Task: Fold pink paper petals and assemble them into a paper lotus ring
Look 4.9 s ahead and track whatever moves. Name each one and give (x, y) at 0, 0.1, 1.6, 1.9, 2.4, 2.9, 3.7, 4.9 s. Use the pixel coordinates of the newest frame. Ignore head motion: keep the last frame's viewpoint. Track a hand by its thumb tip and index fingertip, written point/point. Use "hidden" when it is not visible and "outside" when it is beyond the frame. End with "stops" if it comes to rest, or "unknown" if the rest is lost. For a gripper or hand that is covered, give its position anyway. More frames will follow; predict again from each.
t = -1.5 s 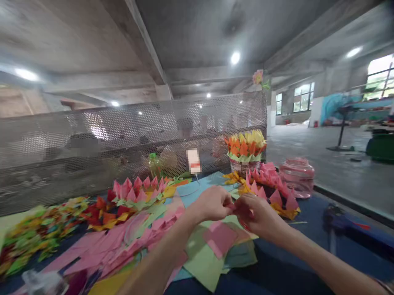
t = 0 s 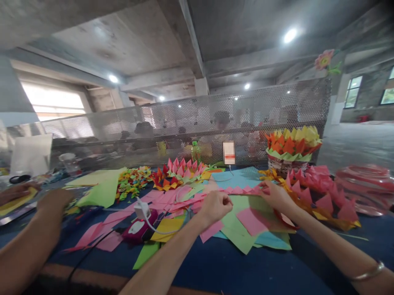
pink paper square: (211, 231) (211, 231) (222, 192) (216, 180) (223, 196) (239, 207) (238, 198) (238, 194)
pink paper square: (253, 221) (253, 221) (251, 222) (253, 209) (246, 194) (244, 207) (243, 200) (240, 196)
long pink folded paper strip: (229, 192) (224, 193) (200, 198) stops
left hand: (228, 207)/(233, 208) (230, 210)/(236, 212) (221, 195)/(222, 194) (214, 182)/(211, 180) (219, 191)/(215, 197) (233, 196)/(233, 203) (241, 202)/(238, 205) (235, 197)/(233, 202)
right hand: (261, 190)/(260, 186) (261, 190)/(260, 183) (255, 216)/(259, 213) (259, 205)/(253, 198) (254, 190)/(255, 194) (246, 200)/(254, 205) (248, 195)/(255, 200) (254, 189)/(253, 199)

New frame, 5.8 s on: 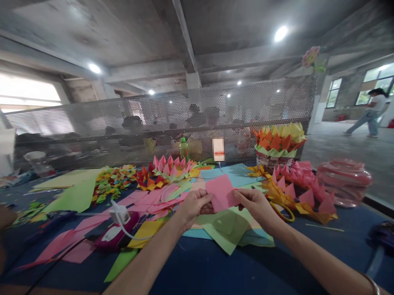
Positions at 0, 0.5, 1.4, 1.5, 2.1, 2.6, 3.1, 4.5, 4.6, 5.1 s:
pink paper square: (220, 193) (220, 193) (220, 195) (220, 195) (221, 198) (222, 197) (222, 198) (215, 204) (214, 203) (210, 199)
pink paper square: (222, 194) (221, 195) (221, 196) (221, 196) (222, 198) (222, 198) (223, 199) (215, 205) (215, 204) (211, 200)
left hand: (217, 195)/(216, 200) (216, 195)/(217, 199) (216, 196)/(215, 201) (216, 196)/(216, 201) (218, 198)/(216, 204) (218, 198)/(216, 204) (219, 198)/(215, 205) (219, 200)/(218, 196) (218, 200)/(217, 196) (214, 197)/(213, 191)
right hand: (235, 192)/(234, 204) (234, 193)/(235, 205) (232, 195)/(235, 206) (232, 194)/(235, 204) (232, 196)/(236, 206) (232, 195)/(236, 207) (233, 196)/(235, 206) (269, 208)/(270, 200) (275, 212)/(277, 202) (266, 210)/(262, 193)

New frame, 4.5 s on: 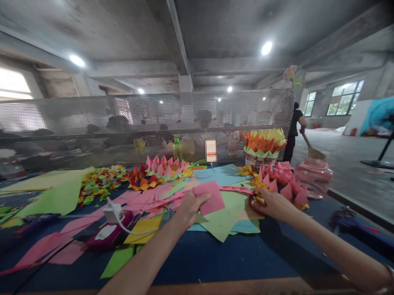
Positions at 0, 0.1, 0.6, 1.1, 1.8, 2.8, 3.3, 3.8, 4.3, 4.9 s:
pink paper square: (209, 198) (209, 197) (205, 194) (201, 192) (197, 188) (203, 197) (203, 198) stops
pink paper square: (210, 199) (209, 198) (206, 195) (202, 193) (197, 189) (203, 198) (203, 199) stops
red-handled scissors: (257, 199) (258, 198) (258, 198) (232, 194) (228, 210) (229, 210) (229, 210) stops
left hand: (213, 195)/(212, 192) (213, 194)/(211, 191) (209, 191)/(208, 187) (206, 191)/(204, 188) (200, 186)/(198, 186) (208, 195)/(207, 190) (210, 196)/(208, 191) (209, 194)/(207, 190) (209, 195)/(207, 192) (211, 198)/(209, 195)
right hand: (256, 202)/(257, 195) (260, 205)/(262, 196) (253, 202)/(250, 188) (220, 187)/(220, 188) (216, 207)/(221, 209) (216, 206)/(227, 215) (217, 207)/(227, 213) (216, 206)/(227, 214) stops

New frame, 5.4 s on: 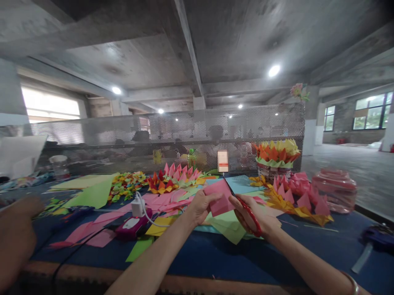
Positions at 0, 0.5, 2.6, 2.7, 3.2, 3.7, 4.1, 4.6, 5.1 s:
pink paper square: (219, 197) (219, 200) hidden (202, 185) (207, 191) (207, 192) (208, 192) (209, 191) (213, 195)
pink paper square: (220, 198) (219, 201) hidden (202, 186) (208, 192) (208, 193) (208, 193) (209, 192) (214, 196)
right hand: (226, 199)/(241, 214) (234, 193)/(235, 199) (229, 202)/(230, 212) (229, 204)/(230, 213) (229, 204)/(230, 212) (229, 206)/(229, 212) (228, 203)/(231, 212) stops

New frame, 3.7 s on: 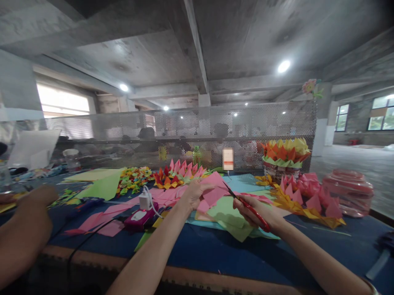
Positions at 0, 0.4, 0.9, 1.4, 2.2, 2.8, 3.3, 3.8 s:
pink paper square: (214, 188) (214, 188) (215, 188) (219, 192) (220, 194) (221, 196) (224, 198) (224, 199)
pink paper square: (214, 189) (215, 189) (216, 189) (220, 192) (220, 195) (222, 196) (224, 199) (225, 200)
left hand: (218, 187)/(215, 183) (218, 186)/(215, 184) (218, 186)/(215, 184) (223, 189)/(220, 188) (225, 193)/(224, 191) (226, 193)/(225, 192) (229, 196)/(228, 191) (229, 198)/(230, 191)
right hand: (235, 203)/(236, 209) (235, 201)/(237, 209) (234, 203)/(237, 210) (234, 201)/(239, 210) (234, 199)/(240, 210) (232, 200)/(240, 209) (233, 199)/(245, 214) unknown

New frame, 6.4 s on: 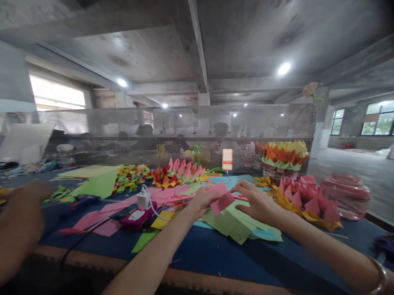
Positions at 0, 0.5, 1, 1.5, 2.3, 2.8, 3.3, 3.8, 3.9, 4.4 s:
pink paper square: (221, 198) (238, 215) (242, 217) (242, 217) (236, 214) (231, 201) (233, 200) stops
pink paper square: (222, 199) (239, 216) (243, 218) stops
left hand: (225, 195)/(222, 193) (232, 199)/(226, 202) (236, 207)/(235, 208) (224, 213)/(228, 203) (240, 208)/(241, 205) (239, 198)/(239, 199) (239, 201)/(234, 197) (238, 198)/(233, 198) stops
right hand: (238, 204)/(231, 195) (250, 216)/(252, 219) (263, 225)/(262, 229) (256, 207)/(257, 212) (251, 215)/(241, 215) (236, 199)/(237, 205) (240, 198)/(243, 197) (241, 196)/(239, 203) stops

